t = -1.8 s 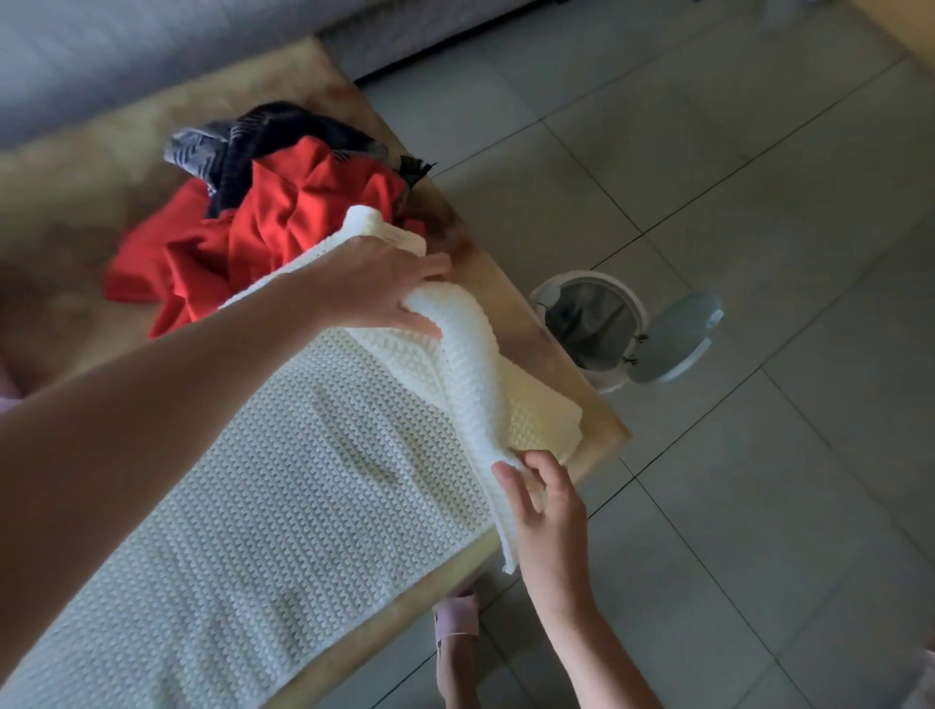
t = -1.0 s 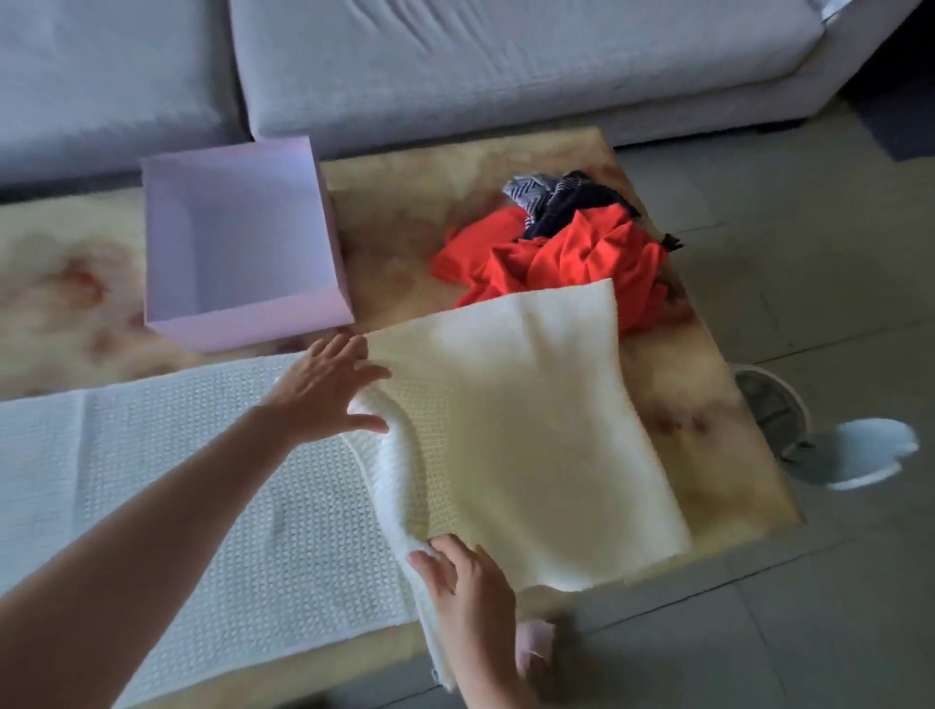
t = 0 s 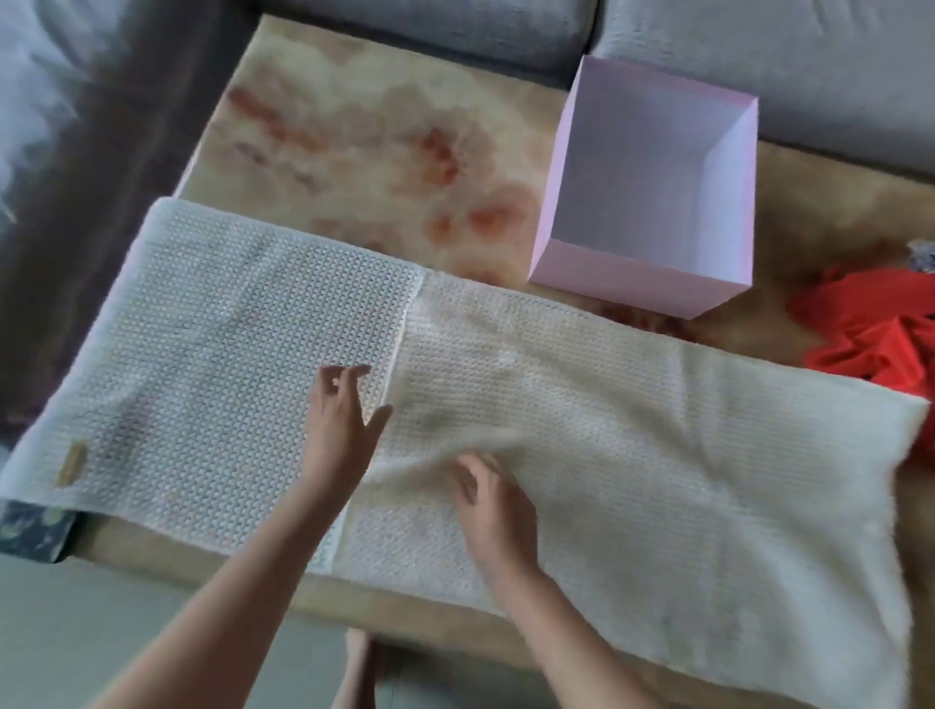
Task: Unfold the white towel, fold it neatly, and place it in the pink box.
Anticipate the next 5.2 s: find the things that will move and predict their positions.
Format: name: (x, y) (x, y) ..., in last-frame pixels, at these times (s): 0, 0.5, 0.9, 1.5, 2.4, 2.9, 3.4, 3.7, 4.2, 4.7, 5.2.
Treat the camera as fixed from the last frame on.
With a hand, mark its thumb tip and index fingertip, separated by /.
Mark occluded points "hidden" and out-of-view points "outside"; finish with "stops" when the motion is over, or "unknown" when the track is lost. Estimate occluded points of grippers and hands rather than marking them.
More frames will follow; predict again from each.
white knitted towel: (467, 446) (454, 439) (439, 445) (410, 441) (383, 411) (354, 388) (365, 391) (397, 413) stops
left hand: (388, 412)/(365, 371) (379, 449)/(364, 444) (380, 472)/(359, 455) (288, 481)/(263, 476) (47, 474)/(45, 478) outside outside (46, 462)/(9, 449) (313, 482)/(281, 445) (431, 486)/(413, 434) (561, 481)/(558, 438)
right hand: (452, 474)/(450, 457) (458, 336)/(457, 295) (452, 321)/(456, 313) (392, 285)/(391, 272) (205, 200)/(215, 199) (125, 190)/(131, 193) (147, 233)/(160, 194) (227, 248)/(231, 196) (401, 354)/(395, 307) (543, 429)/(538, 380) (695, 513)/(731, 476)

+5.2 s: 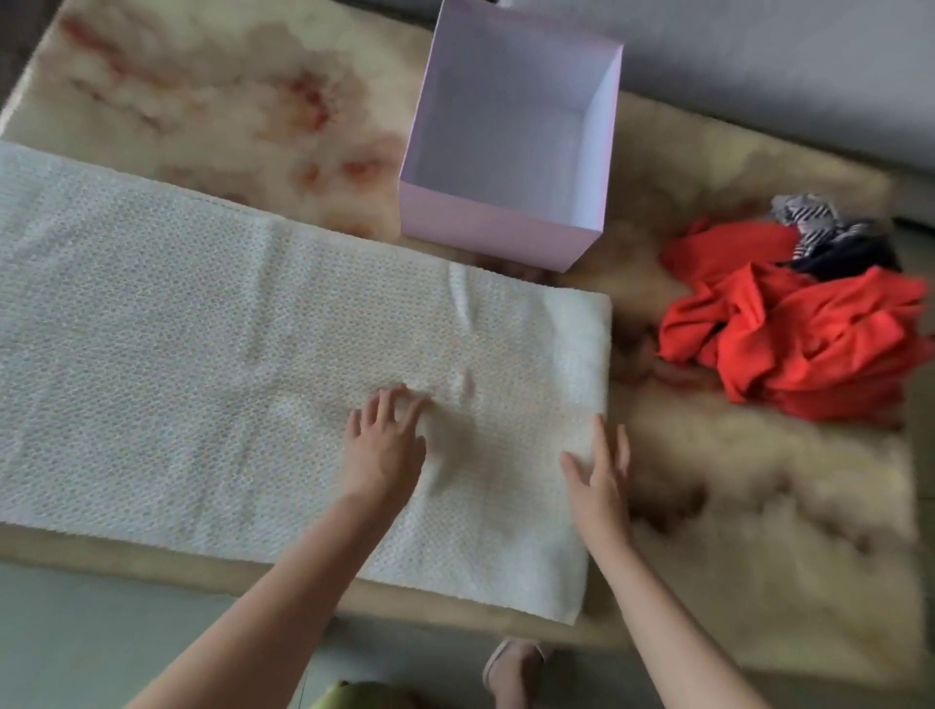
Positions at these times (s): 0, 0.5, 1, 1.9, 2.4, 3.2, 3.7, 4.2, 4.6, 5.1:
white knitted towel: (263, 380) (263, 380) (318, 351) (520, 408) (481, 434) (481, 434) (441, 437) (395, 434) (380, 429) (316, 404)
left hand: (424, 432)/(424, 390) (599, 332)/(595, 284) (608, 323)/(600, 297) (843, 382)/(833, 377) (719, 378)/(739, 336) (480, 386)/(472, 340) (410, 358)/(401, 351) (296, 393)/(270, 362) (137, 415)/(57, 402) (47, 436)/(38, 441)
right hand: (560, 458)/(596, 421) (566, 508)/(579, 509) (565, 523)/(579, 533) (797, 603)/(815, 612) (747, 551)/(779, 530) (592, 401)/(601, 358) (560, 363)/(564, 356) (479, 321)/(479, 311) (342, 296)/(342, 258) (224, 245)/(234, 208)

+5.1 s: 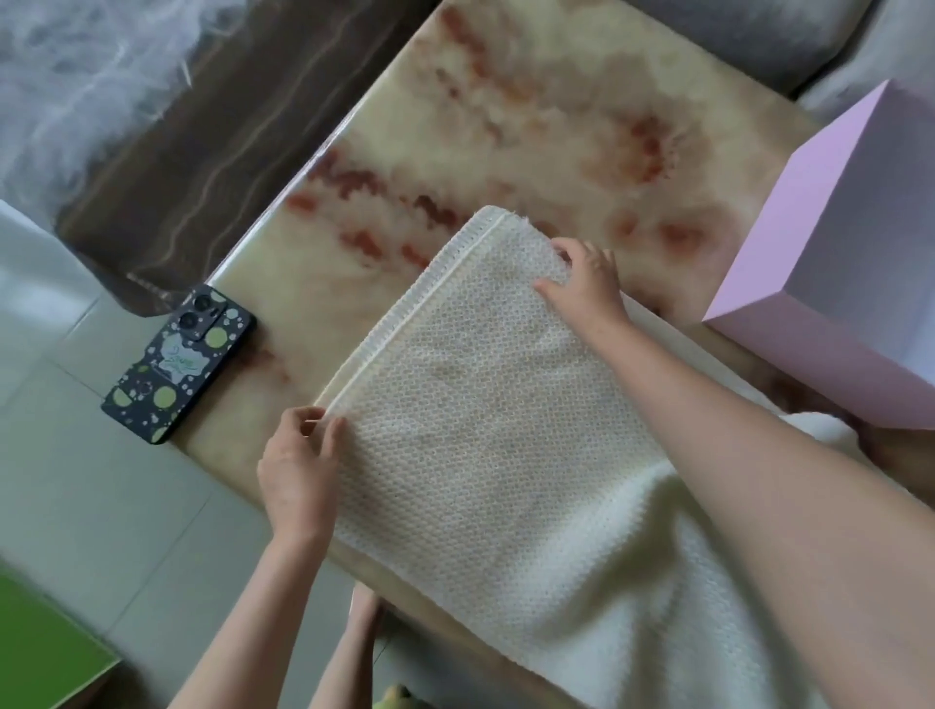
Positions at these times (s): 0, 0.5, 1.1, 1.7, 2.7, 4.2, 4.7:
white knitted towel: (570, 475) (546, 462) (547, 462) (555, 492) (532, 494) (571, 444) (542, 417)
left hand: (337, 413)/(322, 411) (288, 403)/(286, 405) (296, 425)/(287, 422) (272, 465)/(270, 467) (247, 448)/(265, 450) (347, 376)/(309, 406) (296, 364)/(274, 369)
right hand: (535, 278)/(553, 243) (486, 209)/(497, 203) (520, 209)/(527, 179) (364, 340)/(348, 322) (312, 370)/(317, 363) (480, 234)/(512, 221) (433, 197)/(453, 174)

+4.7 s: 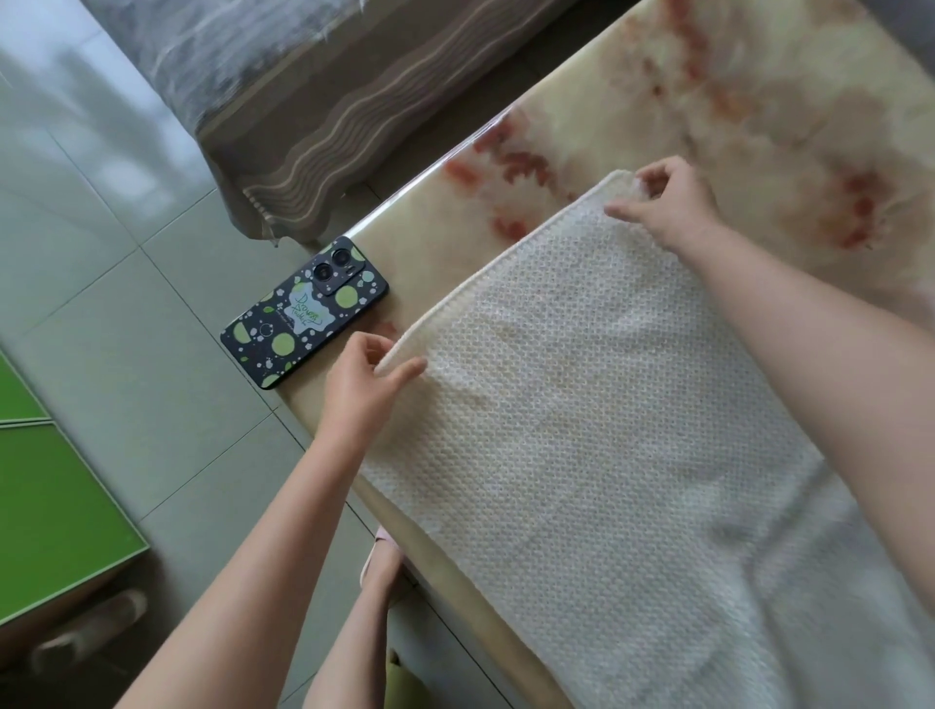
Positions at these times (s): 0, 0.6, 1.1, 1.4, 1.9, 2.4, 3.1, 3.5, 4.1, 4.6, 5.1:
white knitted towel: (657, 475) (655, 498) (655, 498) (677, 510) (685, 521) (697, 544) (699, 563) (715, 579) (688, 560) (713, 597) (715, 598)
left hand: (423, 350)/(398, 347) (462, 349)/(440, 284) (553, 426)/(540, 354) (604, 505)/(599, 417) (573, 374)/(556, 303) (624, 437)/(621, 361) outside outside outside outside/(643, 701) outside
right hand: (603, 203)/(630, 184) (586, 270)/(603, 219) (627, 297)/(669, 241) (687, 276)/(705, 267) (694, 292)/(715, 292) (723, 323)/(756, 285) (911, 571)/outside (904, 558)/(925, 547) (930, 564)/outside (751, 614)/(774, 583) outside

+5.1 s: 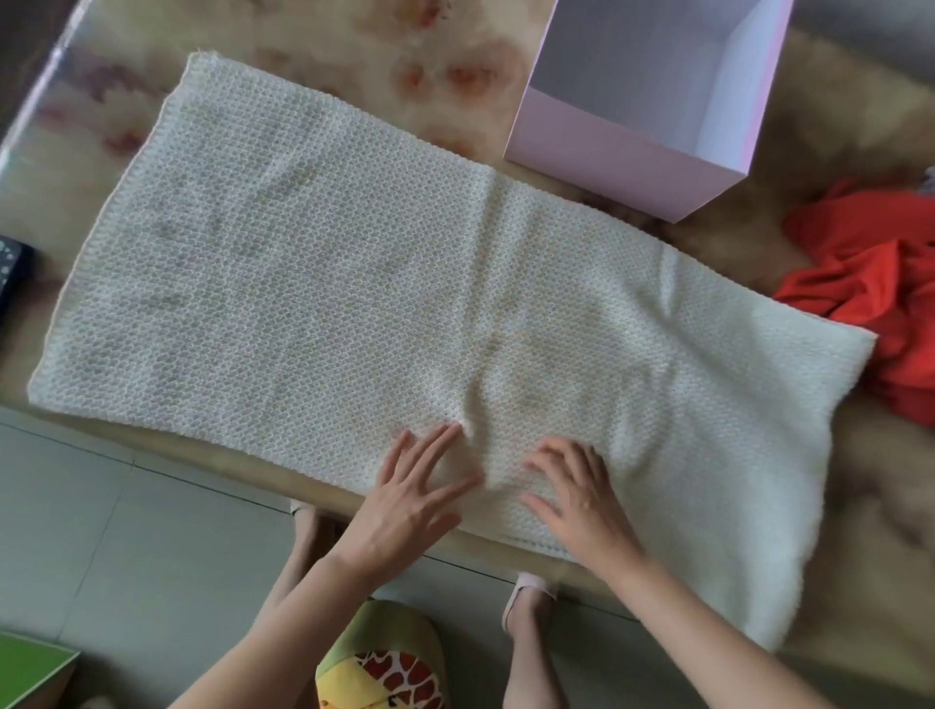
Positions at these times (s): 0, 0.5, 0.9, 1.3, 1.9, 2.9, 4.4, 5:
white knitted towel: (460, 351) (454, 343) (453, 342) (453, 342) (473, 356) (491, 357) (513, 355) (525, 352)
left hand: (461, 510)/(480, 471) (485, 525)/(486, 517) (517, 520)/(544, 474) (586, 472)/(609, 426) (687, 406)/(705, 352) (723, 488)/(730, 419) (803, 396)/(856, 386) (829, 334)/(874, 311)
right hand: (520, 493)/(527, 462) (562, 546)/(560, 538) (612, 528)/(614, 496) (724, 474)/(737, 445) (886, 348)/(893, 355) (795, 512)/(816, 512) (788, 542)/(793, 548) (774, 552)/(791, 560)

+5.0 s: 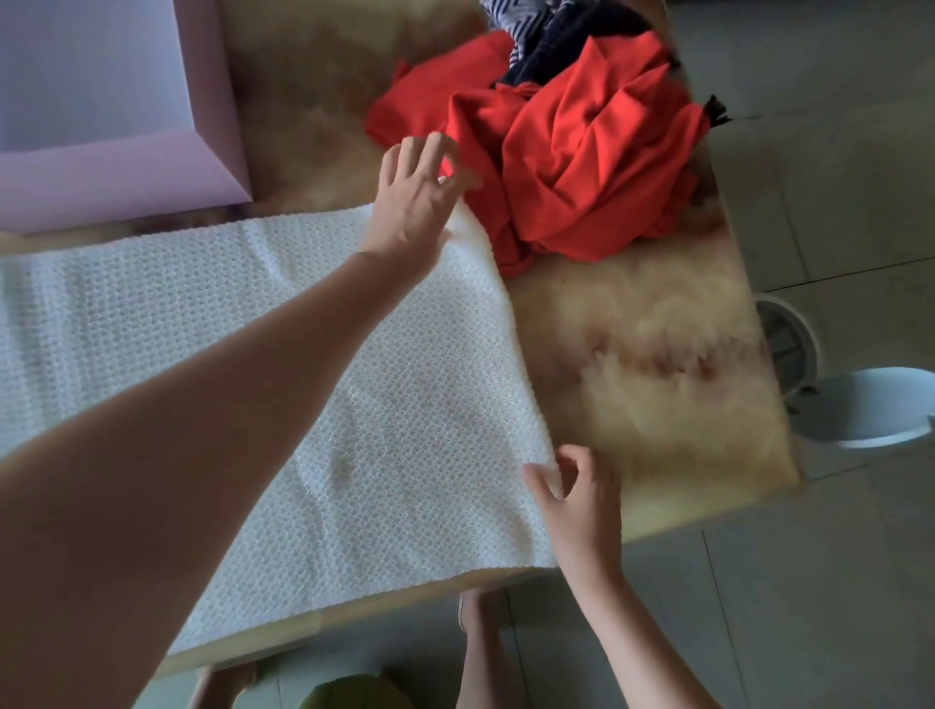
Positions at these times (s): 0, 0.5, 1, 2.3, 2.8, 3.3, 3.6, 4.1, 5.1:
white knitted towel: (248, 395) (197, 428) (224, 405) outside outside outside outside outside outside
left hand: (445, 229)/(466, 183) (477, 307)/(437, 293) (484, 197)/(422, 201) (148, 280)/(123, 206) outside outside outside outside outside
right hand: (526, 466)/(551, 461) (484, 502)/(500, 493) (486, 496)/(493, 474) (193, 573)/(180, 551) outside outside outside outside outside

